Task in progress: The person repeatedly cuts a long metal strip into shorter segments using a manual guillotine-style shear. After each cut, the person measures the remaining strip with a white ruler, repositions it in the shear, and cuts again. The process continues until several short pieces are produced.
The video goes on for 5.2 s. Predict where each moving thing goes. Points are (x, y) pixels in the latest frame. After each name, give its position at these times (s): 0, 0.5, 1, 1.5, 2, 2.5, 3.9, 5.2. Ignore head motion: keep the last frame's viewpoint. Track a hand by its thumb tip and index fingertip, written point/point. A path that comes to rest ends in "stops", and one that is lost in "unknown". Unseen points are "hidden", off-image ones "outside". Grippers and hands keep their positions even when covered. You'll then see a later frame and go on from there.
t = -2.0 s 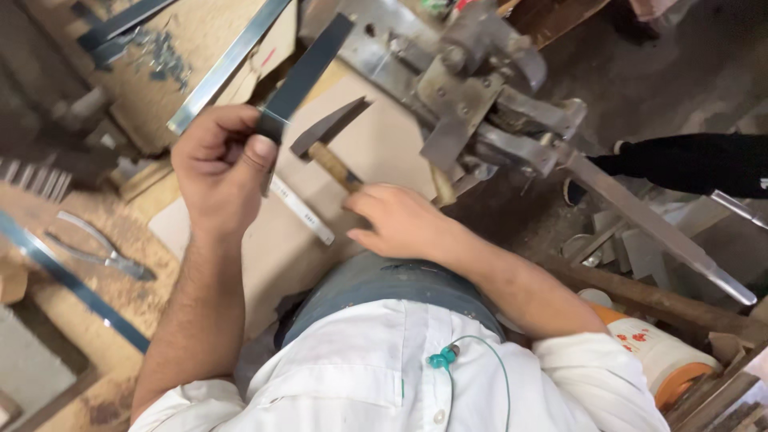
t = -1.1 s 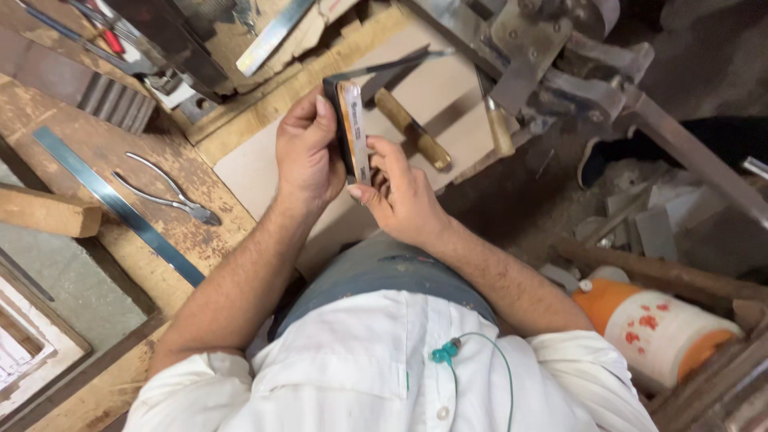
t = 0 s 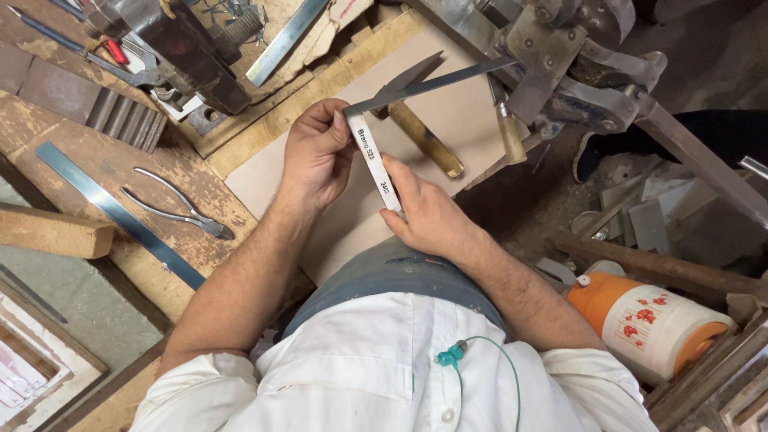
bent L-shaped steel strip: (378, 101) (355, 108) (356, 106) (368, 53) outside outside outside (288, 137)
white labelled measuring block: (374, 163) (368, 171) (390, 176) (307, 155) (307, 155) (307, 155) (307, 155) (351, 171)
long steel shear lever: (710, 168) (710, 168) (710, 168) (710, 168) (695, 226) (746, 237) (732, 232) (708, 206)
left hand: (341, 113)/(347, 111) (331, 127)/(335, 127) (350, 146)/(344, 139) (402, 148)/(418, 153) outside outside outside (282, 164)/(280, 159)
right hand: (384, 215)/(385, 152) (385, 225)/(381, 163) (385, 194)/(392, 156) (478, 159)/(467, 140) (627, 190)/(655, 194) (673, 214)/(682, 206) (651, 208)/(670, 202) (372, 194)/(366, 162)

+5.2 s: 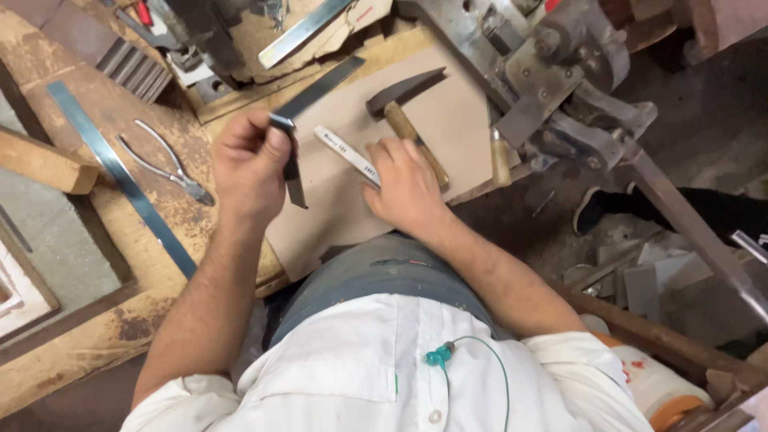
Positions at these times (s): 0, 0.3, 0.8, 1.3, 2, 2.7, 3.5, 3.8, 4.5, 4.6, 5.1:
bent L-shaped steel strip: (294, 108) (288, 92) (359, 69) (370, 85) (360, 85) (350, 93) (352, 91) (354, 96) (368, 85) (376, 90) outside
white labelled measuring block: (349, 156) (357, 160) (359, 132) (367, 143) (357, 141) (343, 148) (345, 144) (351, 148) (350, 147) (367, 147) hidden
wooden-handled hammer: (403, 128) (403, 128) (403, 128) (403, 128) (403, 128) (403, 128) (403, 128) (403, 128) (396, 134) (392, 147) (445, 168)
left hand: (284, 132)/(283, 128) (275, 110)/(273, 101) (333, 88)/(336, 72) (351, 104)/(363, 95) (366, 131)/(360, 98) (346, 135)/(339, 115) (337, 121)/(339, 106) (343, 128)/(343, 114) (339, 136)/(360, 119) (357, 145)/(369, 119) (497, 10)/outside
right hand: (366, 182)/(365, 150) (367, 198)/(369, 173) (343, 196)/(368, 148) (351, 199)/(379, 137) (359, 196)/(372, 138) (348, 203)/(354, 161) (351, 195)/(358, 166) (361, 193)/(364, 163) (403, 174)/(412, 151) (397, 187)/(407, 157) (439, 203)/(455, 166)

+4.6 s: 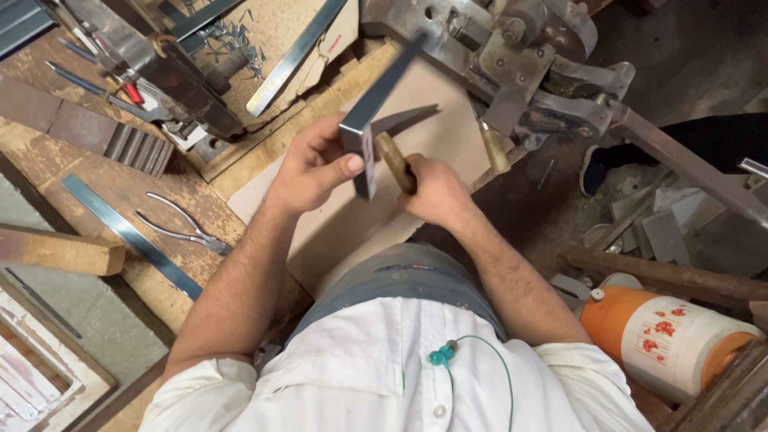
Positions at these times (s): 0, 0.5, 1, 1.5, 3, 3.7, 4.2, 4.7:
bent L-shaped steel strip: (366, 108) outside outside outside (367, 79) (359, 125) (340, 160) (327, 150)
white labelled measuring block: (368, 162) hidden hidden hidden (364, 148) (371, 183) (369, 203) (364, 210)
wooden-handled hammer: (392, 156) (444, 167) outside outside (384, 146) stops
left hand: (359, 163)/(365, 136) (464, 8)/outside outside outside (326, 104)/(360, 103) (329, 152)/(333, 148) (324, 186)/(330, 188) (327, 206)/(334, 195)
right hand: (405, 191)/(409, 161) (448, 199)/(456, 160) (494, 64)/outside (519, 51)/outside (379, 217)/(388, 163) (390, 222)/(391, 184) (409, 223)/(390, 198) (391, 216)/(382, 214)

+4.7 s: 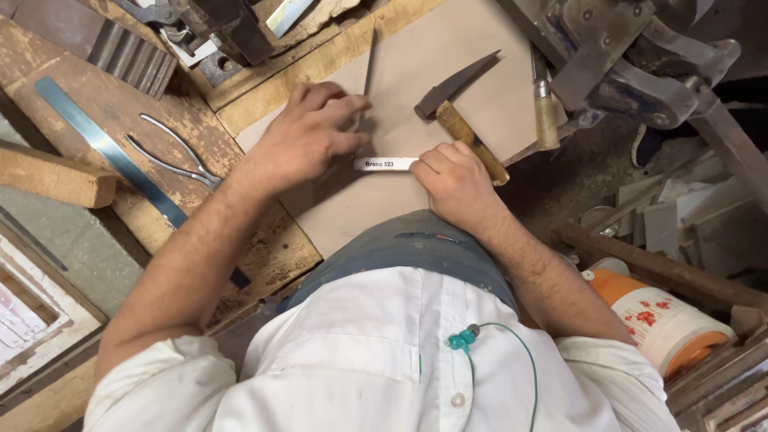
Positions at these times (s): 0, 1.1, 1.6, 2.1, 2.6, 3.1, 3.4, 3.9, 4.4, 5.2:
bent L-shaped steel strip: (366, 90) outside outside outside outside outside outside outside (288, 122) (328, 155)
white labelled measuring block: (398, 164) (357, 143) (357, 143) (357, 143) (357, 143) (357, 143) (357, 143) (357, 143) (357, 143) (368, 176)
long steel shear lever: (744, 166) (733, 230) (744, 245) (745, 249) (758, 244) (766, 250) (755, 248) (750, 240) (710, 180) (710, 180)
left hand: (357, 154)/(367, 143) outside outside outside outside outside outside outside (338, 206)/(352, 205) (338, 189)/(318, 161)
right hand: (425, 175)/(415, 172) (667, 199)/(699, 198) (663, 203)/(698, 200) (670, 208)/(688, 208) (677, 205)/(701, 205) (684, 195)/(705, 199) (678, 204)/(700, 201) (668, 196)/(703, 195) (483, 181)/(497, 163) (401, 185)/(400, 165)

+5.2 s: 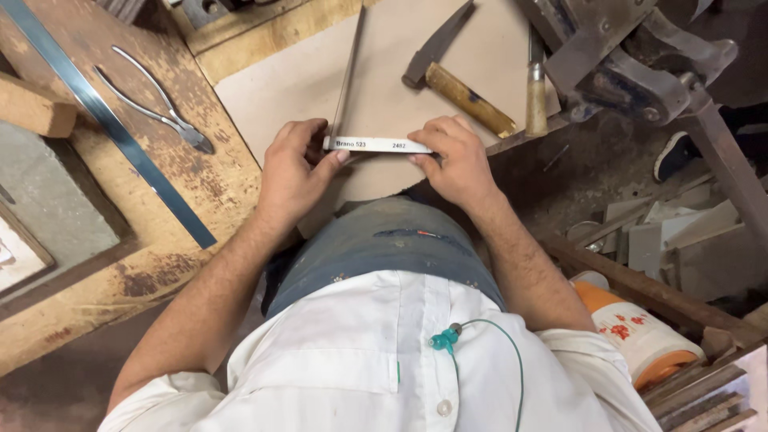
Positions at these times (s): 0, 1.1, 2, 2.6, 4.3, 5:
bent L-shaped steel strip: (337, 118) (340, 104) (342, 93) (349, 87) outside outside
wooden-handled hammer: (454, 89) (454, 89) (454, 89) (454, 89) (469, 134) outside
left hand: (344, 156)/(324, 124) (341, 133)/(327, 116) (338, 137)/(331, 102) (340, 137)/(334, 102) outside outside
right hand: (412, 160)/(413, 138) (423, 167)/(403, 144) (414, 173)/(407, 149) (421, 173)/(412, 147) (462, 177)/(457, 127) outside

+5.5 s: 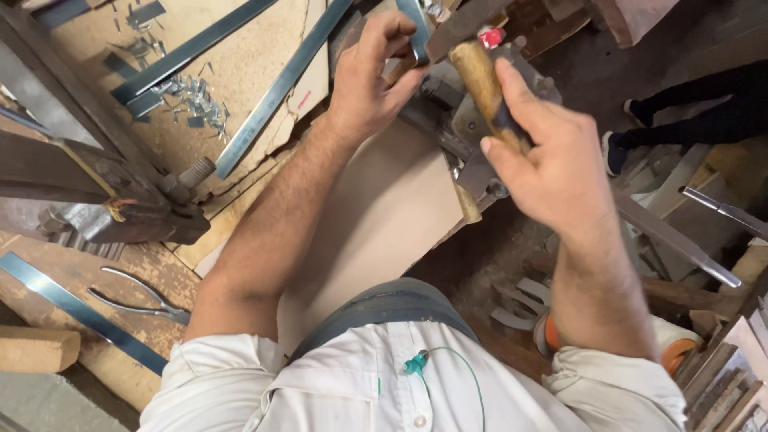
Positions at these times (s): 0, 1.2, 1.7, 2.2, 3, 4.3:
bent L-shaped steel strip: (415, 30) (328, 208) (324, 224) (328, 243) (250, 294) (235, 312)
white labelled measuring block: hidden (348, 258) (361, 258) (372, 270) (369, 290) (351, 289)
wooden-handled hammer: (479, 78) (345, 275) stops
left hand: (424, 69)/(409, 22) (317, 253)/(312, 224) (319, 257)/(318, 229) (325, 272)/(324, 259) (319, 345)/(324, 333) (303, 346)/(333, 328)
right hand: (492, 148)/(508, 66) (373, 271)/(358, 248) (381, 262)/(364, 247) (366, 286)/(374, 256) (374, 299)/(361, 281) (359, 299)/(340, 282)

